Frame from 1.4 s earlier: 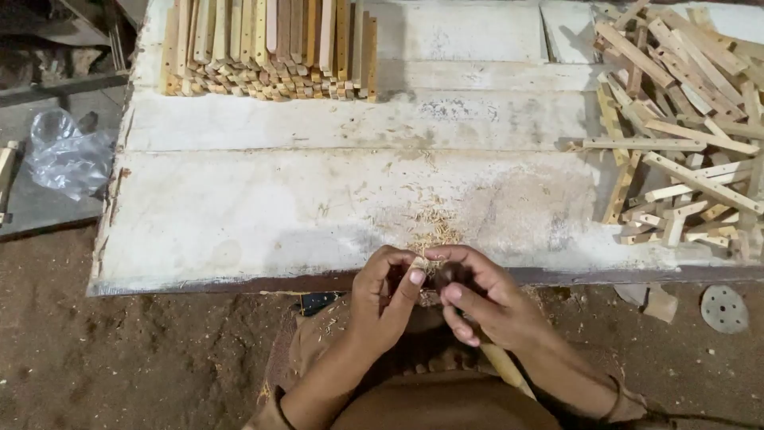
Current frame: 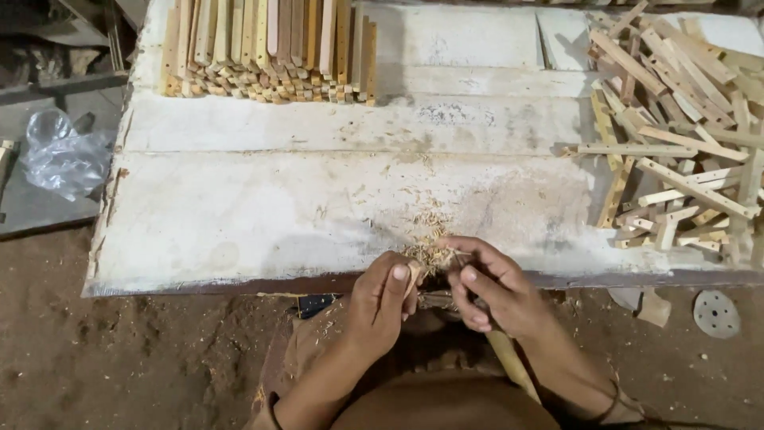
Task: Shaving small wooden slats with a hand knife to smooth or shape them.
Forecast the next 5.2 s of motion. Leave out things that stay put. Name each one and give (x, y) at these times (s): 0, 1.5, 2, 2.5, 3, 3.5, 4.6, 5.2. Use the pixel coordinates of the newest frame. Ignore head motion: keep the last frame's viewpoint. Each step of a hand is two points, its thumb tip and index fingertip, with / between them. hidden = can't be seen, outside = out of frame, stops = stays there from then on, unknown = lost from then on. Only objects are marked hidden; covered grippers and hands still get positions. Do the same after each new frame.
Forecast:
long wooden-handled knife: (499, 343) (487, 350) (483, 348) (520, 307) (474, 231) (384, 113) (647, 305) (644, 315)
pale wooden slat: (411, 282) (410, 271) (413, 274) (403, 304) (396, 177) (329, 38) (331, 22) (331, 22)
left hand: (402, 268)/(421, 270) (408, 278)/(416, 276) (414, 279)/(415, 289) (410, 290)/(426, 250) (390, 238)/(382, 205) (328, 83)/(319, 88) (642, 75)/(705, 19) (595, 115)/(597, 108)
right hand: (463, 272)/(439, 239) (440, 291)/(422, 249) (435, 293)/(419, 260) (501, 229)/(482, 180) (408, 130)/(414, 72) outside (632, 243)/(624, 202) (632, 247)/(617, 211)

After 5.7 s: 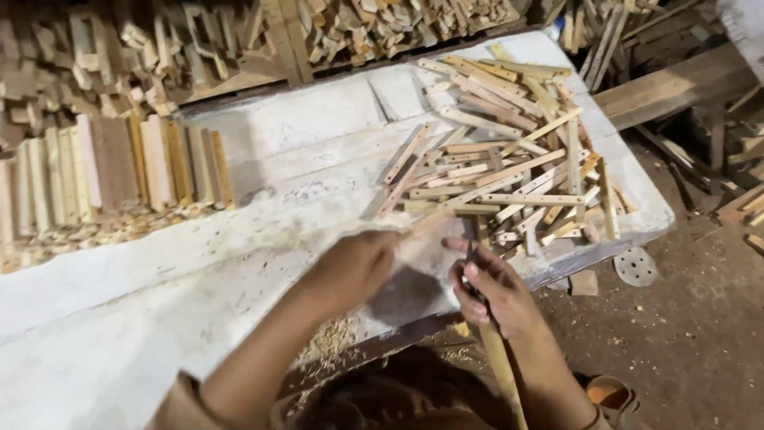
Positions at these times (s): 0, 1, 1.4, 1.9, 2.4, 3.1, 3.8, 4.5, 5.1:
long wooden-handled knife: (494, 344) (383, 399) (375, 424) (385, 410) (375, 421) (393, 390) (377, 417) (374, 415) (372, 425)
tan wooden slat with holes: (420, 227) (311, 350) (303, 353) (303, 354) (300, 360) (309, 379) (300, 360) (294, 366) (296, 371)
left hand: (386, 265)/(391, 262) (312, 364)/(303, 341) (306, 377)/(290, 353) (306, 368)/(292, 351) (302, 369)/(298, 362) (309, 380)/(306, 380) (304, 364)/(300, 367) (291, 369)/(300, 352) (300, 379)/(293, 380)
right hand: (469, 265)/(450, 244) (334, 339)/(313, 312) (316, 375)/(300, 341) (332, 363)/(308, 340) (321, 376)/(297, 344) (339, 326)/(323, 312) (321, 368)/(301, 344) (324, 366)/(301, 335) (320, 385)/(300, 360)

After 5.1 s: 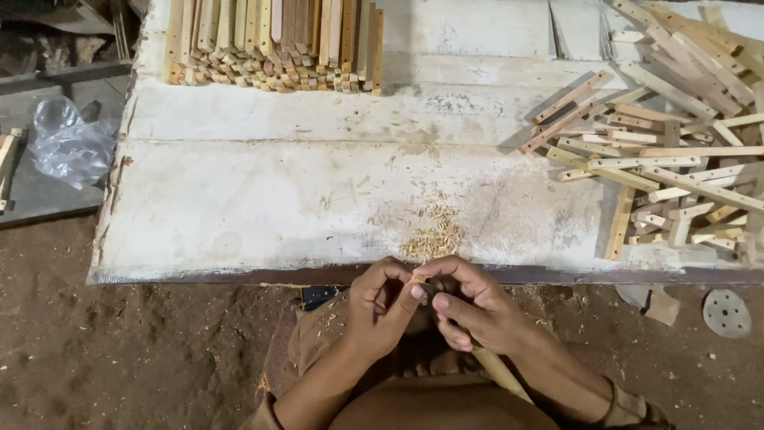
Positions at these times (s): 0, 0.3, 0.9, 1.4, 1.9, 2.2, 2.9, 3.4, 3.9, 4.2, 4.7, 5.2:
long wooden-handled knife: (485, 355) (496, 339) (486, 352) (504, 337) (507, 329) (504, 338) (495, 345) (500, 337) (487, 352) (490, 348) (499, 344) (490, 357)
tan wooden slat with holes: (418, 279) (423, 298) (423, 280) (413, 274) (425, 303) (433, 274) (427, 269) (419, 273) (417, 275) (414, 276) (416, 276) (423, 278)
left hand: (420, 288)/(413, 287) (427, 298)/(430, 297) (425, 288)/(424, 292) (399, 269)/(406, 255) (432, 291)/(435, 274) (438, 284)/(432, 276) (422, 285)/(421, 268) (423, 279)/(425, 273) (433, 281)/(418, 285) (428, 276)/(417, 284) (413, 280)/(416, 264) (426, 287)/(419, 287)
right hand: (439, 301)/(422, 271) (456, 272)/(441, 250) (442, 298)/(421, 270) (471, 272)/(455, 245) (463, 269)/(456, 249) (470, 273)/(449, 243) (451, 284)/(432, 256) (470, 276)/(445, 249) (446, 289)/(427, 263) (447, 283)/(425, 265) (462, 279)/(435, 252) (443, 302)/(426, 271)

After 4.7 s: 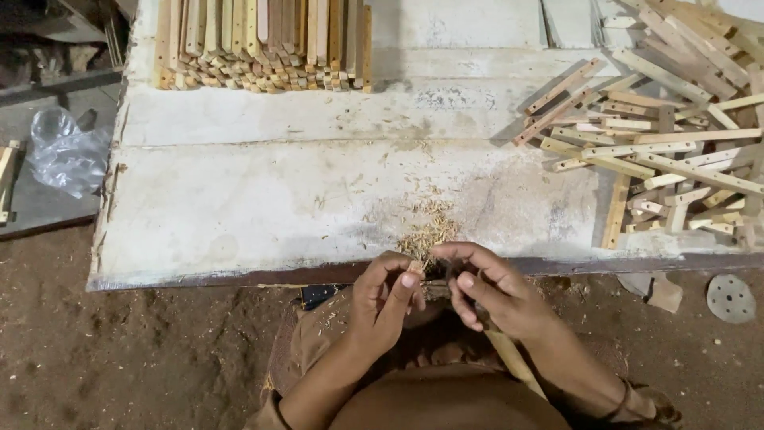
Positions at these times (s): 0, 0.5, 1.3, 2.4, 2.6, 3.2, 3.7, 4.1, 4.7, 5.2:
long wooden-handled knife: (499, 340) (489, 353) (505, 335) (486, 348) (505, 333) (496, 355) (496, 342) (517, 316) (470, 180) (448, 170)
tan wooden slat with holes: (414, 274) (422, 276) (422, 283) (419, 275) (436, 300) (428, 281) (430, 287) (429, 303) (386, 44) (391, 39)
left hand: (411, 278)/(414, 262) (425, 284)/(417, 285) (418, 284)/(431, 282) (423, 281)/(424, 285) (437, 306)/(448, 308) (430, 288)/(430, 284) (430, 290)/(430, 290) (423, 323)/(428, 319) (393, 75)/(391, 76) (397, 80)/(384, 79)
right hand: (461, 276)/(434, 249) (442, 299)/(424, 269) (473, 268)/(456, 238) (442, 293)/(423, 267) (466, 263)/(451, 236) (451, 295)/(433, 268) (452, 276)/(434, 255) (498, 252)/(480, 255) (431, 77)/(419, 70) (414, 70)/(407, 56)

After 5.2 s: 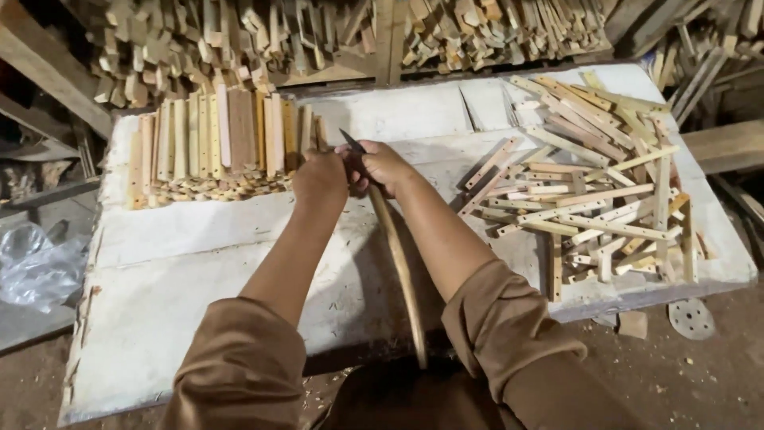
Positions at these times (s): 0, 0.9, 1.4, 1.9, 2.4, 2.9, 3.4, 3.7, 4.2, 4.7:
long wooden-handled knife: (394, 245) (563, 309) (475, 341) (447, 386) (451, 387) (453, 381) (454, 389) (462, 376) (454, 397) (453, 388)
tan wooden slat with holes: (322, 139) (329, 153) stops
reddish wooden slat with holes: (483, 192) (492, 158) (377, 312) (358, 323) (366, 324) (368, 329) (375, 327) (379, 335) (369, 334) (368, 333)
left hand: (335, 171)/(323, 171) (477, 157)/(469, 152) (366, 287)/(367, 277) (371, 330)/(363, 297) (377, 333)/(366, 302) (379, 327)/(368, 305) (382, 330)/(371, 305) (384, 331)/(377, 311) (380, 330)/(374, 330) (379, 329)/(371, 334)
right hand: (347, 164)/(339, 152) (575, 215)/(550, 192) (425, 281)/(396, 270) (392, 330)/(374, 293) (395, 332)/(377, 301) (402, 328)/(382, 299) (404, 335)/(386, 309) (412, 312)/(393, 292) (402, 341)/(378, 306) (401, 336)/(378, 311)

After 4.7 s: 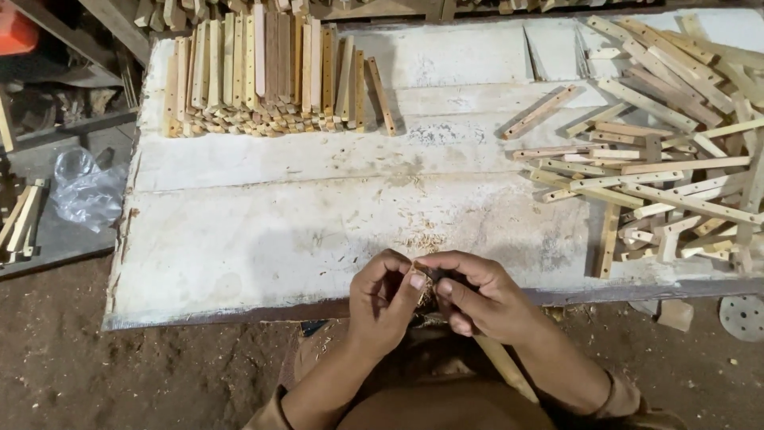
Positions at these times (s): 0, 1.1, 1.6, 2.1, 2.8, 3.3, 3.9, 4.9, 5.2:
long wooden-handled knife: (489, 348) (488, 358) (489, 360) (485, 362) (509, 334) (503, 346) (499, 372) (495, 369) (495, 364)
reddish wooden slat with holes: (417, 271) (415, 279) (411, 279) (413, 288) (422, 284) (431, 284) (432, 283) (426, 285) (425, 288)
left hand: (420, 278)/(411, 281) (420, 286)/(419, 286) (405, 282)/(415, 275) (416, 293)/(409, 287) (382, 291)/(397, 277) (438, 301)/(434, 294) (424, 296)/(424, 266) (423, 293)/(421, 268) (430, 297)/(422, 272)
right hand: (441, 288)/(420, 261) (438, 300)/(416, 271) (442, 296)/(419, 260) (437, 303)/(417, 281) (471, 265)/(460, 242) (469, 276)/(452, 251) (450, 310)/(434, 273) stops

